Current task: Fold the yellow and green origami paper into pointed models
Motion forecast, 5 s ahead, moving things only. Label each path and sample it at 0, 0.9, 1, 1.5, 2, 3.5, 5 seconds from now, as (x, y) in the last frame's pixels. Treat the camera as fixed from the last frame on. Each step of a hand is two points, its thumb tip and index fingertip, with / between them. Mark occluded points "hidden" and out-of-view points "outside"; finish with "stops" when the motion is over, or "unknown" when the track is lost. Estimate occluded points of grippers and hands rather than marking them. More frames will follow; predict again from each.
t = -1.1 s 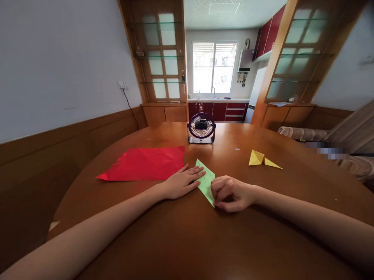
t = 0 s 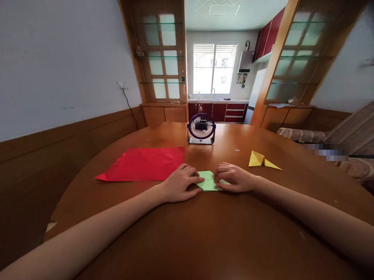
left hand: (201, 190)/(206, 182) (202, 183)/(204, 181) (202, 182)/(204, 181) (198, 188)/(205, 187) (198, 187)/(207, 186) (189, 187)/(194, 192) (206, 189)/(204, 176)
right hand: (217, 187)/(217, 187) (214, 184)/(217, 186) (213, 183)/(217, 186) (215, 185)/(218, 186) (215, 185)/(218, 186) (220, 185)/(235, 188) (214, 180)/(204, 173)

